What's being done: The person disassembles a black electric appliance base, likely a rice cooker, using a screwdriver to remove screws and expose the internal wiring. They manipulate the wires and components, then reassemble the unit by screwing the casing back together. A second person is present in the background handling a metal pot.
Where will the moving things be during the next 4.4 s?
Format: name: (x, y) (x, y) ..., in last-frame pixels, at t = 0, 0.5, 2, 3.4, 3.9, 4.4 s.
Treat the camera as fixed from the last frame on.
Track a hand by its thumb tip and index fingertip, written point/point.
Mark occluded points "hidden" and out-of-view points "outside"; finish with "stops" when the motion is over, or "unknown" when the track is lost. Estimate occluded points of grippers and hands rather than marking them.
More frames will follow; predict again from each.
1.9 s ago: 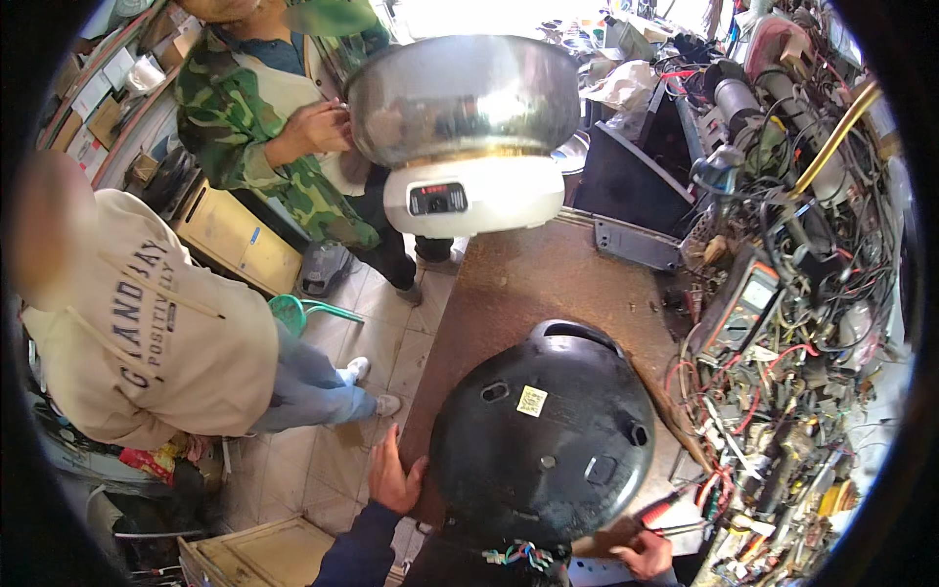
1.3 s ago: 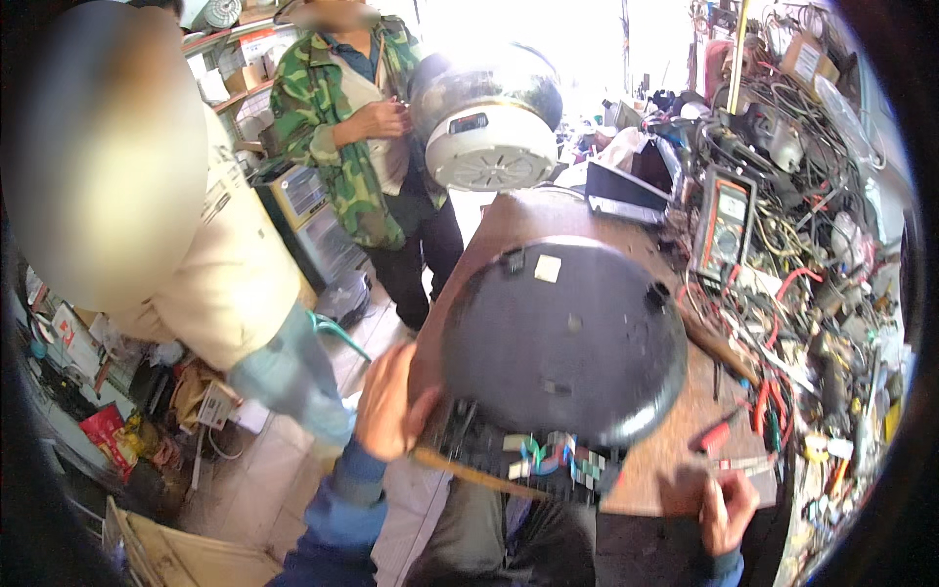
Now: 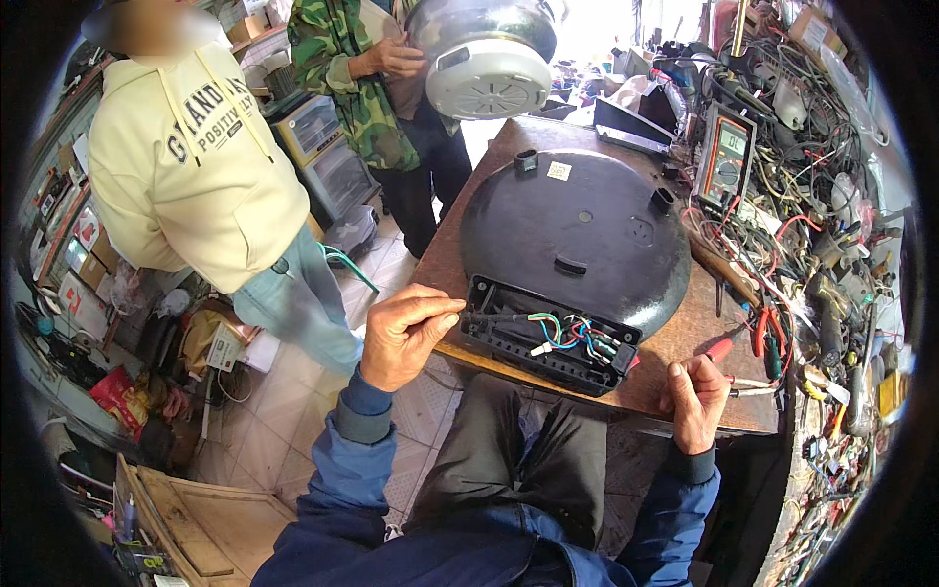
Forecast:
black round appliance base: (574, 254) (574, 254) (574, 254) (573, 246) (576, 251) (607, 250)
left hand: (456, 317)/(459, 303) (454, 315)/(454, 305) (457, 356)/(454, 316) (471, 342)/(460, 293) (482, 360)/(471, 306) (531, 347)/(532, 299)
right hand: (673, 365)/(677, 384) (674, 367)/(674, 383) (670, 370)/(677, 387) (592, 413)/(659, 340) (664, 373)/(671, 337) (651, 379)/(658, 357)

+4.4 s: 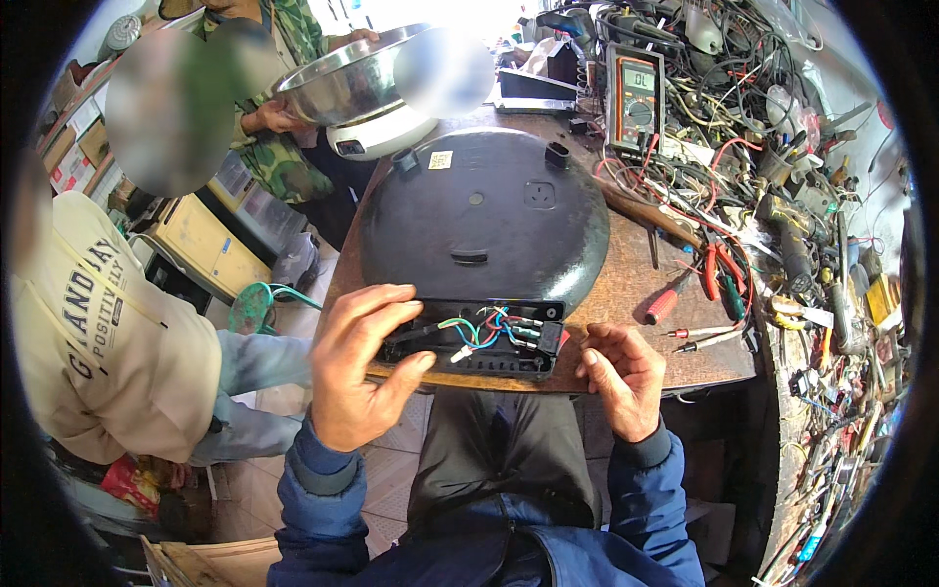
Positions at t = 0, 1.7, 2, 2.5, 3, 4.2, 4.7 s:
red rocker switch with wires: (553, 338) (554, 333) (551, 334) (551, 335) (551, 340) (461, 296) (494, 345)
left hand: (426, 355)/(412, 306) (470, 343)/(457, 336) (471, 350)/(460, 331) (516, 370)/(531, 306) (521, 376)/(540, 317) (476, 324)/(464, 271) (511, 375)/(505, 318)
right hand: (585, 354)/(589, 328) (533, 364)/(548, 353) (532, 364)/(549, 354) (535, 364)/(554, 353) (534, 369)/(550, 353) (565, 366)/(579, 364) (565, 370)/(582, 372)

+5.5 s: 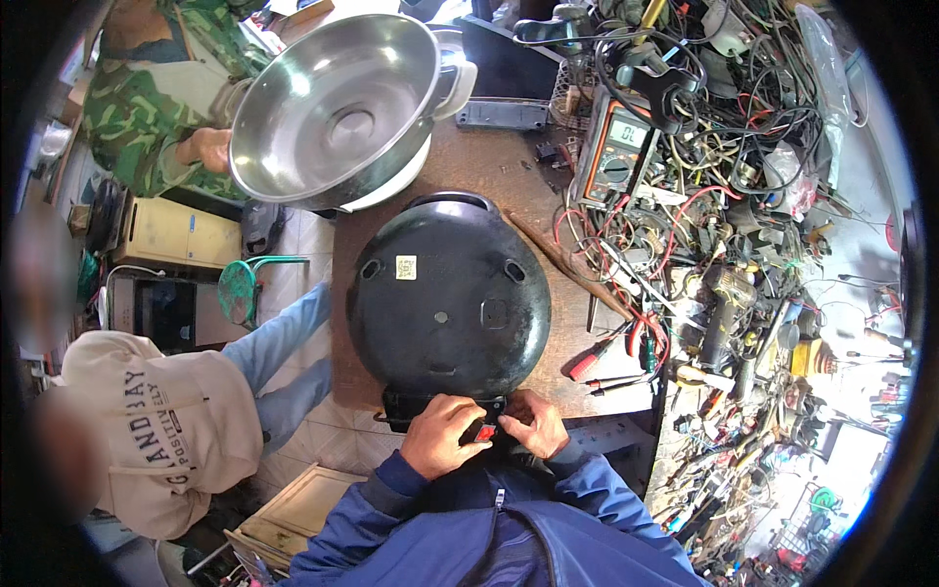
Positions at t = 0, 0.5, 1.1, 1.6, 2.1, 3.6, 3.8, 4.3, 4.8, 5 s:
black round appliance base: (448, 308) (449, 311) (446, 314) (455, 312) (450, 308) (434, 323) (426, 318) (418, 319) (432, 319) (439, 323)
red rocker switch with wires: (483, 431) (495, 436) (502, 430) (496, 442) stops
left hand: (486, 443)/(482, 413) (492, 444)/(491, 415) (488, 436)/(491, 413) (377, 307)/(354, 284) (378, 305)/(360, 278) (388, 358)/(341, 298) (389, 356)/(345, 294) (357, 329)/(335, 283) (362, 308)/(338, 285) (364, 311)/(349, 285)
right hand: (503, 421)/(505, 394) (501, 419)/(512, 405) (509, 417)/(520, 410) (542, 350)/(575, 322) (527, 329)/(546, 310) (539, 348)/(544, 313) (538, 347)/(542, 312) (527, 345)/(540, 313) (512, 335)/(544, 314) (525, 353)/(548, 334)

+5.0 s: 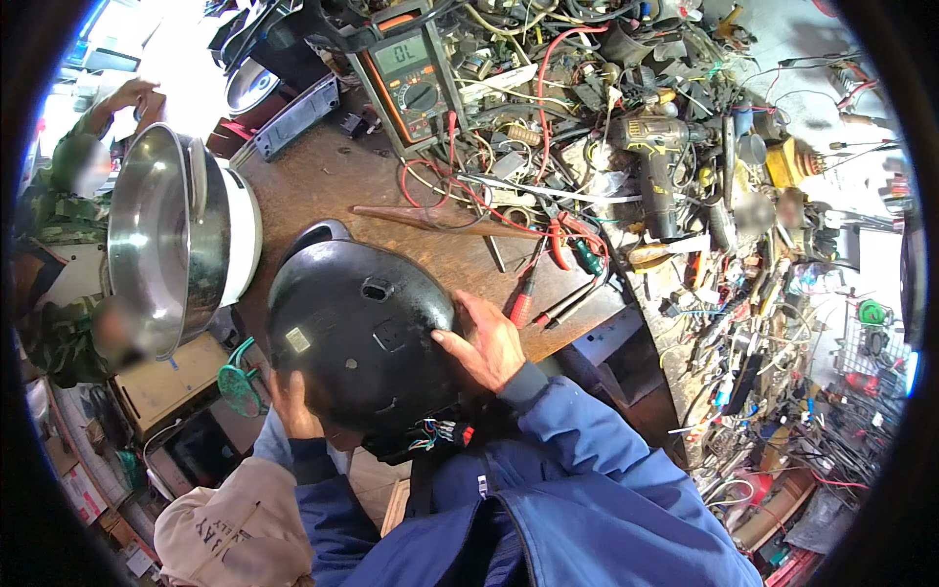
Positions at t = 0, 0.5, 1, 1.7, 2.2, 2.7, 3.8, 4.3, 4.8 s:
black round appliance base: (362, 342) (366, 342) (371, 335) (379, 324) (377, 315) (378, 315) (371, 318) (373, 323) (376, 313)
red-handled screwdriver: (521, 305) (521, 305) (522, 306) (531, 281) (534, 268) (536, 293) hidden (535, 290) (542, 270)
left hand: (294, 375)/(278, 356) (294, 375)/(284, 356) (305, 372)/(291, 352) (320, 349)/(299, 337) (322, 344)/(304, 332) (322, 344)/(303, 333) (315, 340)/(297, 329) (346, 358)/(318, 343) (319, 341)/(300, 329)
right hand: (440, 336)/(459, 299) (530, 327)/(536, 323) (525, 332)/(527, 309) (522, 297)/(527, 270) (529, 286)/(514, 258) (525, 310)/(513, 281) (524, 263)/(534, 220) (517, 301)/(536, 236) (519, 279)/(515, 260)

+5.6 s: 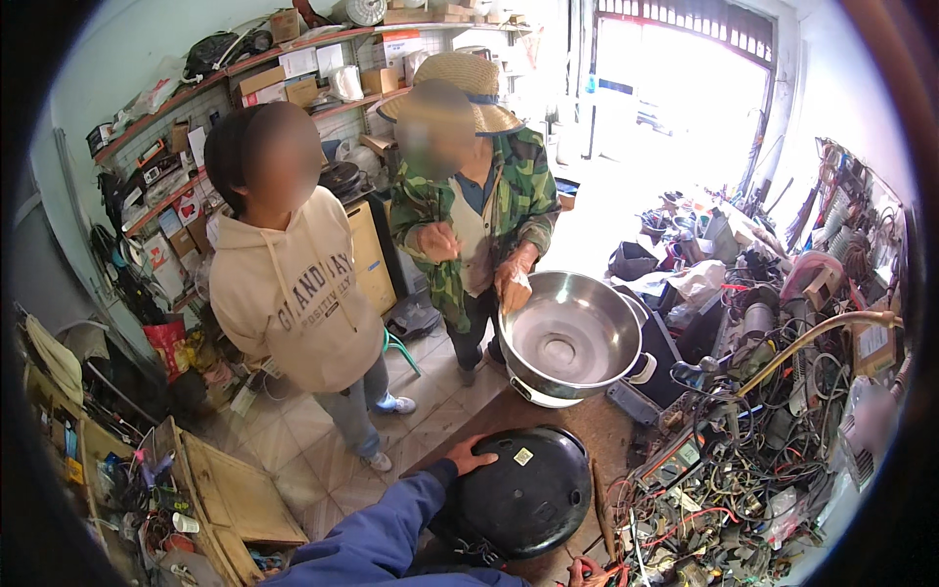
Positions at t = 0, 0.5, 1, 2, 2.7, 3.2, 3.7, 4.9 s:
red-handled screwdriver: hidden hidden (588, 571) (587, 575) (574, 569) (573, 570) (572, 569) (819, 436)
right hand: (578, 565)/(584, 557) (575, 562)/(616, 555) (588, 560)/(604, 558) (579, 565)/(619, 558) (565, 563)/(568, 562) (566, 563)/(568, 562) (565, 561)/(567, 559) (817, 438)/(827, 430)

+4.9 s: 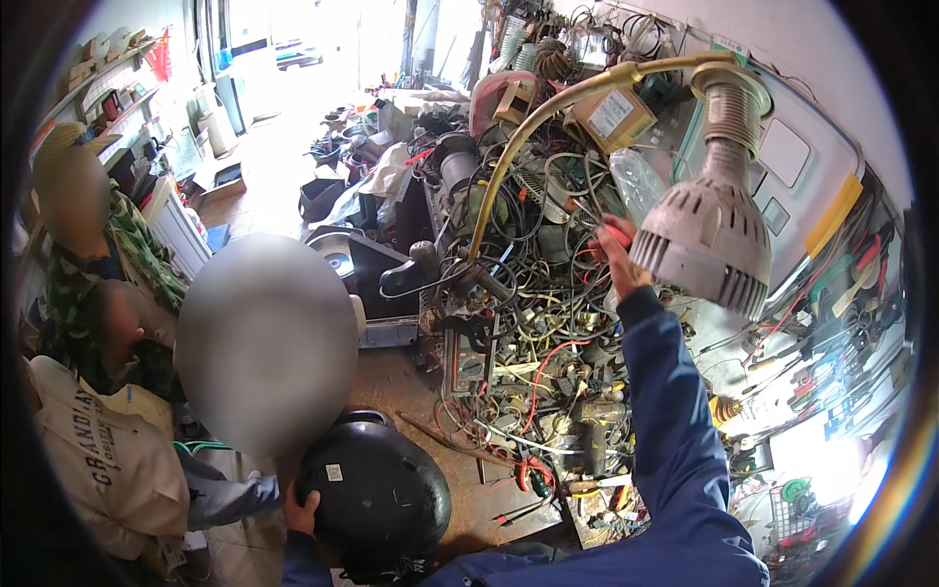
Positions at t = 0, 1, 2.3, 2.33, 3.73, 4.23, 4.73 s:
red-handled screwdriver: (615, 233) (557, 139) (556, 172) (565, 170) (522, 550) (707, 567) (469, 572)
small cardboard box: (612, 114) (587, 104) (628, 199) stops
clear plastic bag: (637, 183) (604, 156) (567, 300) stops
left hand: (318, 490)/(301, 473) (319, 500)/(299, 486) (314, 498)/(295, 485) (314, 499)/(295, 486) (315, 484)/(297, 469) (307, 499)/(302, 489) (307, 500)/(302, 492)
right hand: (614, 237)/(621, 223) (564, 115)/(560, 118) (546, 185)/(549, 182) (559, 177)/(561, 174) (523, 545)/(514, 545) (662, 584)/(677, 545) (454, 575)/(464, 560)

